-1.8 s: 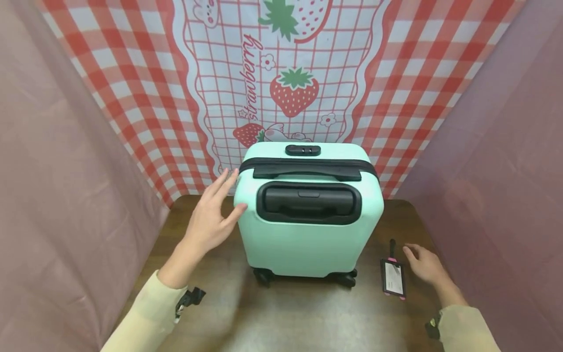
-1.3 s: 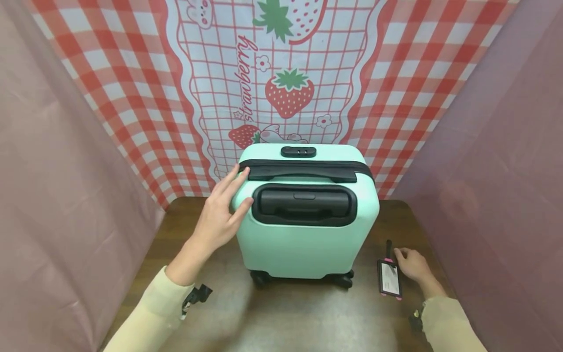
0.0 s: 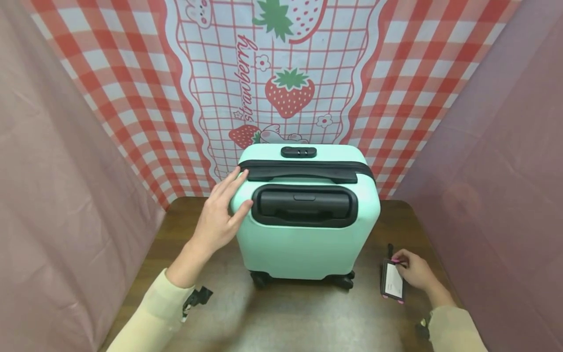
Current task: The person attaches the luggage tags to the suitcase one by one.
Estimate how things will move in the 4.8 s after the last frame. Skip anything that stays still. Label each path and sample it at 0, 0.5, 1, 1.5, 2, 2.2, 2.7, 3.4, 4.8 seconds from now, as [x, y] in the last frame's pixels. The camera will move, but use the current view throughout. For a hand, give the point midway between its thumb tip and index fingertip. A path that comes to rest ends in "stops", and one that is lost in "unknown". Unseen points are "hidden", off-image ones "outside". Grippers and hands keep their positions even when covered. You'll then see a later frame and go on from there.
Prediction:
pink luggage tag with black strap: [393, 281] [394, 265] [403, 231] [410, 200] [413, 204] [409, 209] [365, 219] [346, 226] [340, 245]
right hand: [399, 262] [405, 250] [413, 221] [424, 195] [429, 192] [430, 197] [380, 201] [358, 208] [355, 230]

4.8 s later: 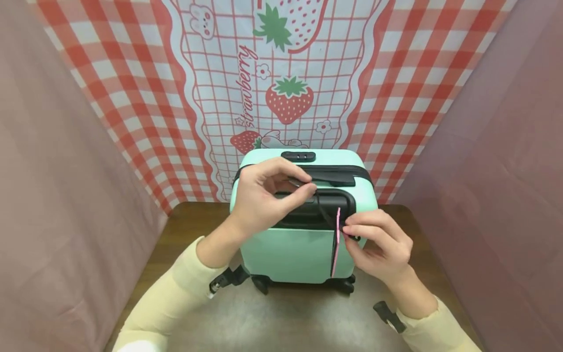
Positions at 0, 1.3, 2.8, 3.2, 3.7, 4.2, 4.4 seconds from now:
pink luggage tag with black strap: [336, 242] [342, 225] [335, 220] [334, 218] [336, 217] [335, 209] [332, 205]
left hand: [316, 186] [267, 176] [305, 156] [314, 170] [309, 169] [311, 155] [312, 152]
right hand: [351, 230] [361, 209] [342, 196] [343, 195] [343, 196] [331, 184] [326, 179]

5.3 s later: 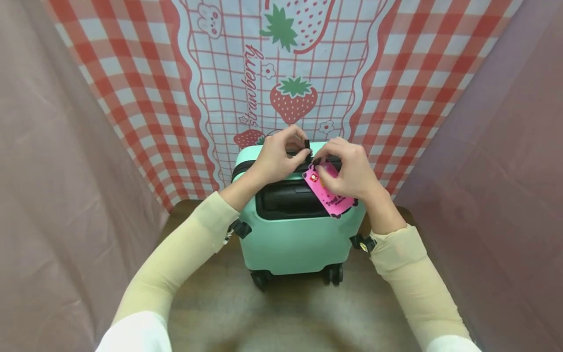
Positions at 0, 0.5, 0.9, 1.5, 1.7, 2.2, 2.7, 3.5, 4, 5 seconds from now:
pink luggage tag with black strap: [330, 190] [316, 190] [316, 190] [318, 189] [315, 189] [305, 193] stops
left hand: [313, 146] [311, 153] [311, 156] [315, 155] [313, 153] [316, 157] [313, 157] stops
right hand: [322, 163] [316, 155] [317, 156] [317, 155] [317, 153] [316, 158] [312, 154] [311, 157] [312, 157] [309, 160]

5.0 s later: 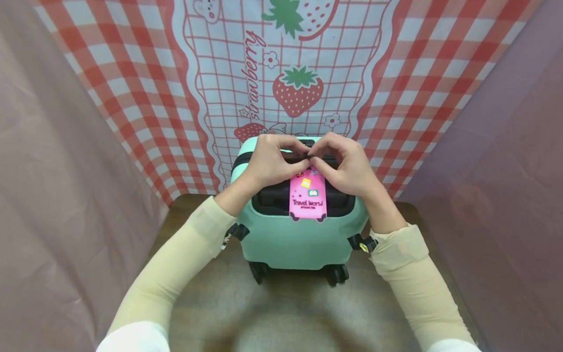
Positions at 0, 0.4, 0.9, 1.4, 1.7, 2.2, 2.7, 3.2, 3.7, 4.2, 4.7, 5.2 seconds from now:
right hand: [315, 158] [316, 158] [315, 159] [317, 157] [314, 159] [317, 159] [319, 154] [324, 143] [318, 155] stops

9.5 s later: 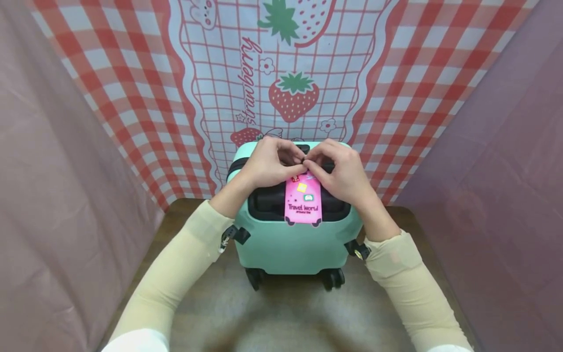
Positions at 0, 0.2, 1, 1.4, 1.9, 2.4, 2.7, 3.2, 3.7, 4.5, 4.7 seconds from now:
right hand: [311, 162] [311, 163] [309, 158] [311, 155] [317, 153] [319, 152] [318, 151] [321, 148] [321, 149] [317, 147] [314, 148]

